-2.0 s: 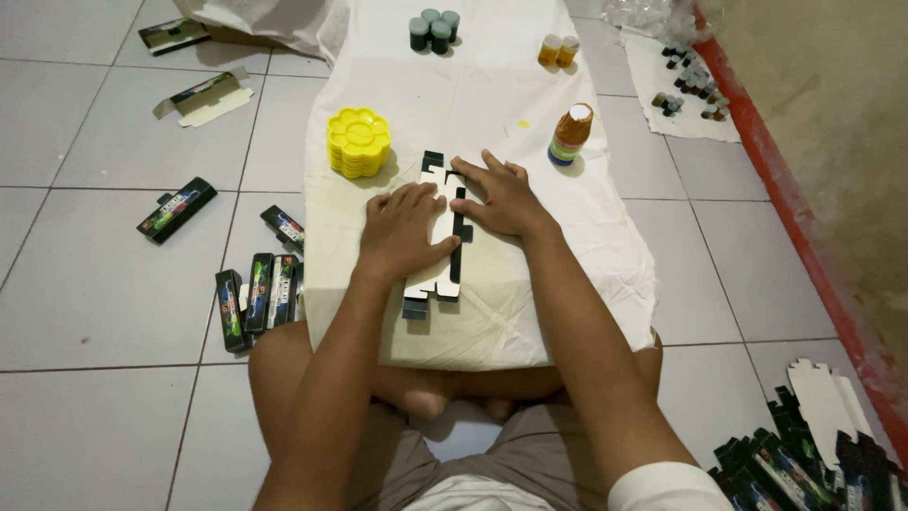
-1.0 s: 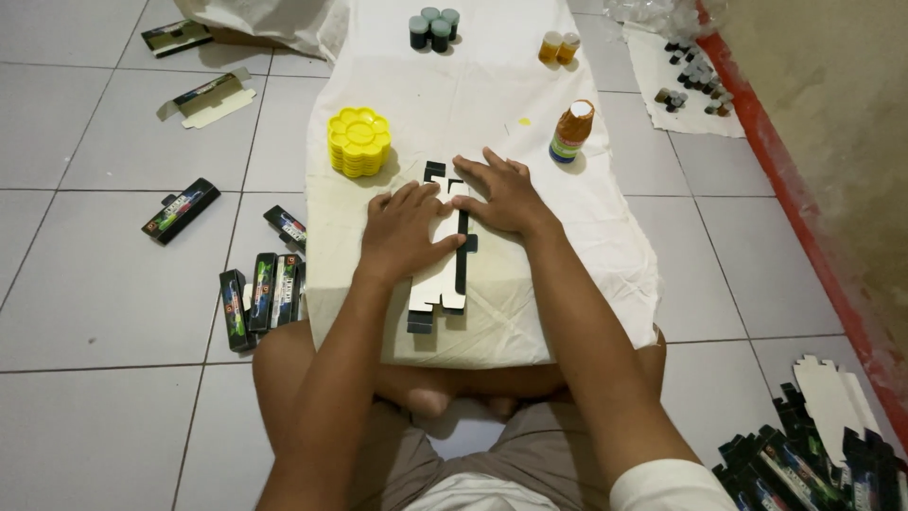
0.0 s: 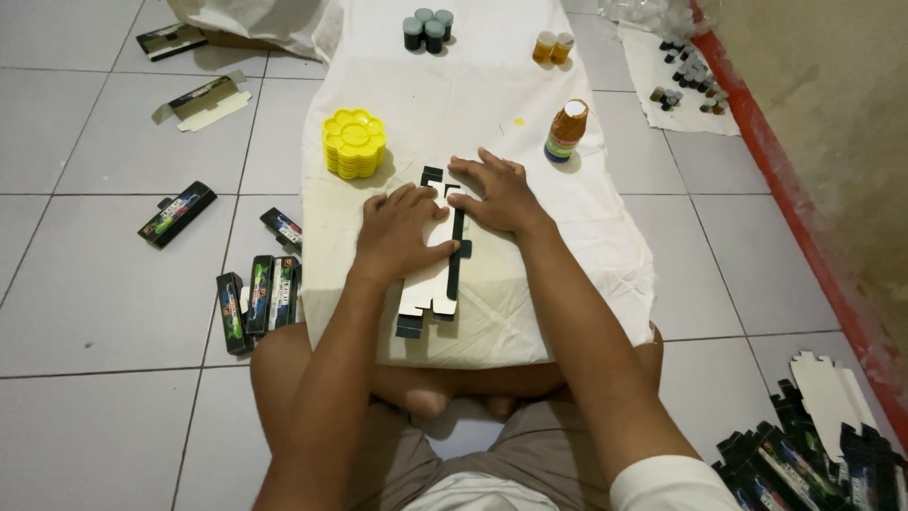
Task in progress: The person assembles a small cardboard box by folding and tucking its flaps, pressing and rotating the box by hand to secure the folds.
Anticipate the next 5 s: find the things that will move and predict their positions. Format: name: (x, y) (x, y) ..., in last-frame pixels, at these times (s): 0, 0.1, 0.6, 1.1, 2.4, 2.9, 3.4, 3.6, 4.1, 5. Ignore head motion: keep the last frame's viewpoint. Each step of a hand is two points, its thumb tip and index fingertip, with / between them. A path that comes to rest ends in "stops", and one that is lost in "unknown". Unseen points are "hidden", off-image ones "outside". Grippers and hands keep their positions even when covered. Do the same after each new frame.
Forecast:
black and white cardboard box: (436, 250) (437, 251) (443, 240) (437, 224) (442, 197) stops
left hand: (459, 244)/(443, 218) (459, 243)/(443, 218) (462, 249)/(445, 205) (456, 243)/(436, 198) (456, 244)/(437, 200) stops
right hand: (447, 197)/(451, 169) (449, 195)/(453, 170) (448, 197)/(451, 169) (441, 219)/(446, 175) (441, 219)/(446, 167) (438, 229)/(445, 166) stops

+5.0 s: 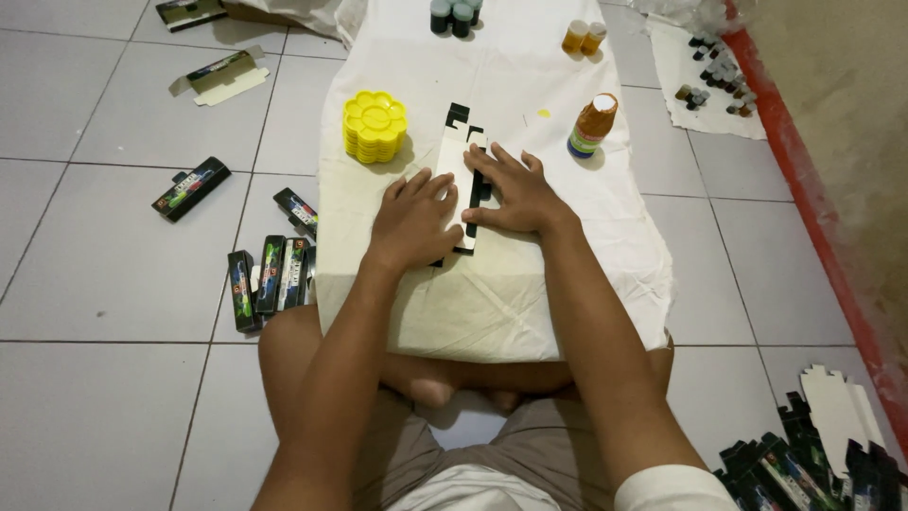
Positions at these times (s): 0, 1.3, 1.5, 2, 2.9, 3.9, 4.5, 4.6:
black and white cardboard box: (458, 183) (458, 192) (457, 193) (458, 195) (457, 201) (456, 208) stops
left hand: (460, 227)/(454, 194) (472, 230)/(459, 196) stops

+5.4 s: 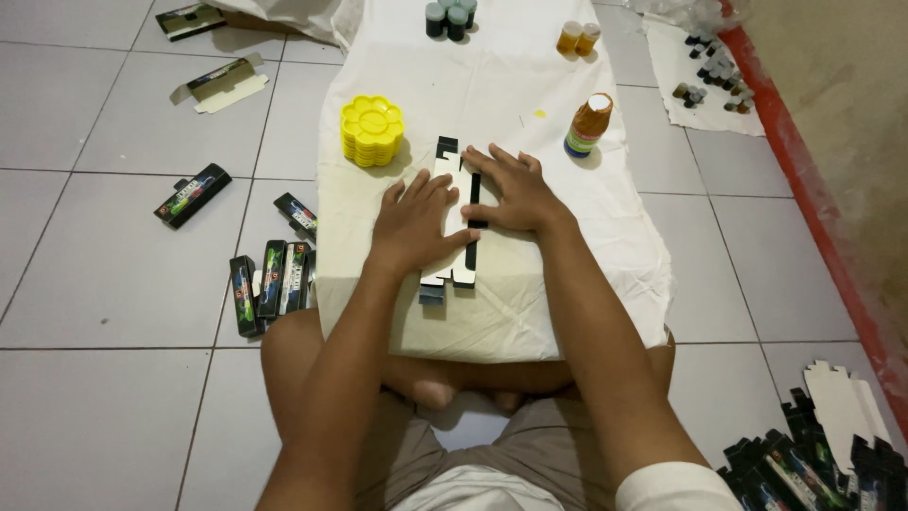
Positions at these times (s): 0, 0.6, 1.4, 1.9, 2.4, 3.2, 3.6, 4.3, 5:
black and white cardboard box: (453, 219) (452, 223) (451, 226) (450, 227) (450, 230) (451, 236) (451, 238) (451, 241) (447, 248)

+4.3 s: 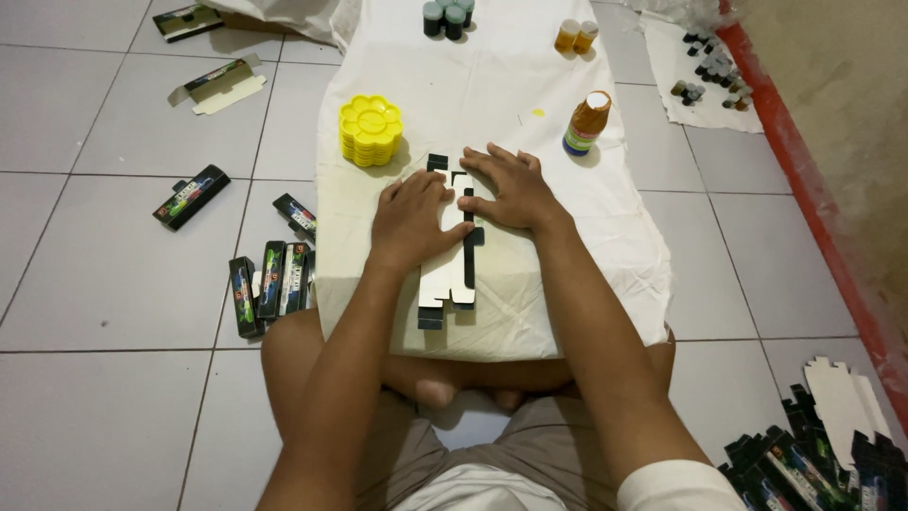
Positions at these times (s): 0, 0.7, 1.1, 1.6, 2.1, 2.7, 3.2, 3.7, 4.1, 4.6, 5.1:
black and white cardboard box: (450, 240) (446, 247) (447, 247) (449, 250) (447, 254) (447, 255) (449, 249) (454, 235) (456, 211) (453, 208) (463, 214)
left hand: (471, 225)/(450, 195) (472, 224)/(454, 197) (473, 226)/(454, 198) (470, 222)/(454, 201) (468, 224)/(454, 204) (468, 221)/(452, 207) (463, 217)/(454, 197) (457, 211)/(454, 193) (461, 213)/(456, 191) (454, 212)/(452, 191) (439, 213)/(459, 178)
right hand: (455, 201)/(461, 159) (453, 212)/(460, 164) (452, 209)/(460, 165) (454, 204)/(460, 165) (451, 204)/(460, 165) (456, 195)/(463, 166) (459, 192)/(463, 171) (479, 191)/(475, 183) (462, 214)/(466, 180) (462, 230)/(462, 170) (456, 206)/(467, 162)

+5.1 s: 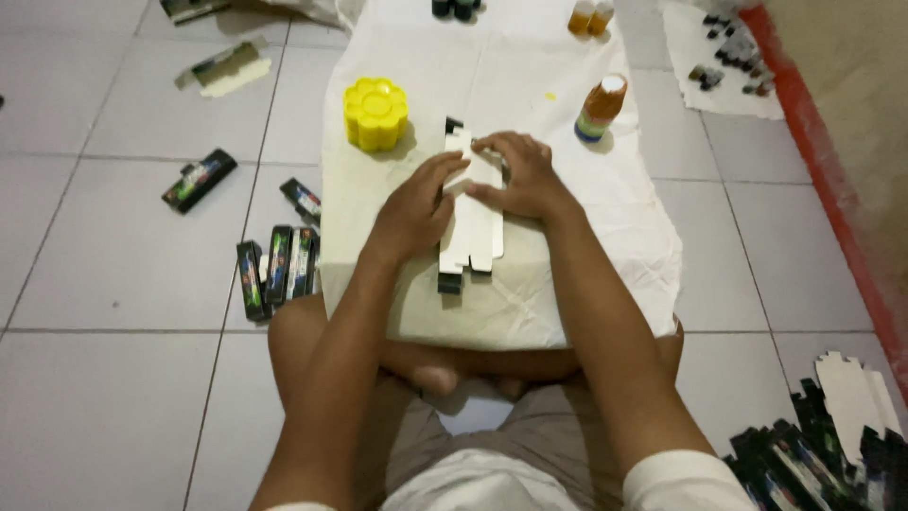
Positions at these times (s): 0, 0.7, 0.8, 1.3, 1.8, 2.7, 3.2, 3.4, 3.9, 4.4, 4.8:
black and white cardboard box: (470, 203) (491, 211) (491, 211) (494, 213) (485, 218) (501, 228) (501, 233) (503, 233) (503, 234) (495, 239) (493, 235)
left hand: (446, 201)/(466, 166) (474, 194)/(474, 138) (476, 175)/(476, 127) (488, 142)/(480, 141) (473, 174)/(444, 123) (469, 174)/(471, 125) (475, 173)/(479, 139) (471, 174)/(476, 142) (471, 176)/(479, 144) (474, 172)/(484, 147) (472, 178)/(476, 158)
right hand: (463, 195)/(475, 150) (483, 161)/(488, 123) (481, 163)/(488, 125) (496, 148)/(512, 123) (499, 163)/(511, 136) (516, 163)/(506, 142) (515, 171)/(505, 154) (513, 173)/(505, 156) (506, 167)/(502, 150) (500, 168)/(492, 147) (505, 164)/(504, 144)

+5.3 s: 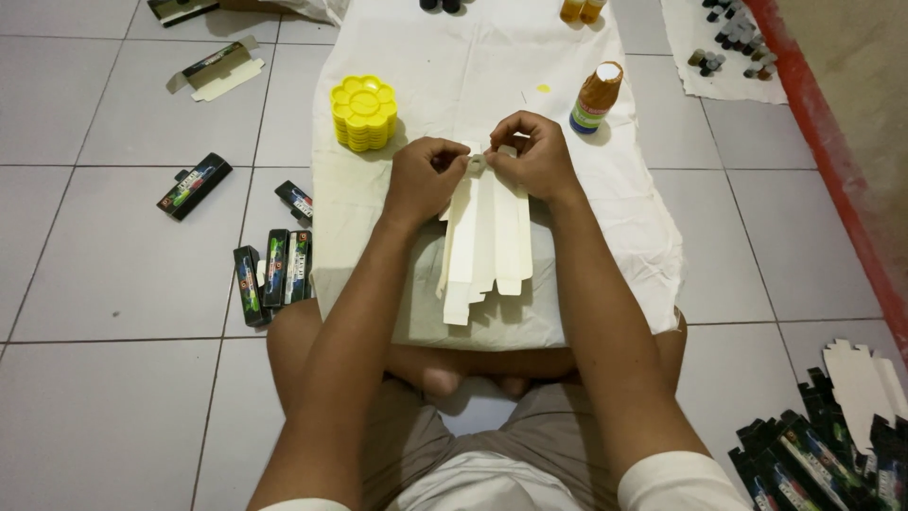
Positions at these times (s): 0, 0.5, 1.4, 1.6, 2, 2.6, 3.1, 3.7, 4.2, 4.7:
black and white cardboard box: (485, 230) (484, 234) (485, 236) (486, 236) (490, 242) (495, 213) (490, 190) (488, 205) (470, 182) (513, 151)
left hand: (463, 164)/(466, 153) (461, 167)/(465, 156) (470, 165)/(464, 157) (467, 168)/(461, 150) (464, 167)/(468, 164) (452, 157)/(473, 129) (474, 187)/(483, 141) (478, 183)/(484, 153) (486, 204)/(480, 179) (499, 243)/(493, 178)
right hand: (496, 161)/(495, 140) (493, 165)/(489, 138) (484, 169)/(471, 142) (489, 171)/(476, 145) (490, 173)/(482, 165) (496, 158)/(505, 132) (487, 166)/(502, 143) (485, 174)/(494, 144) (477, 174)/(488, 142) (511, 159)/(513, 109)

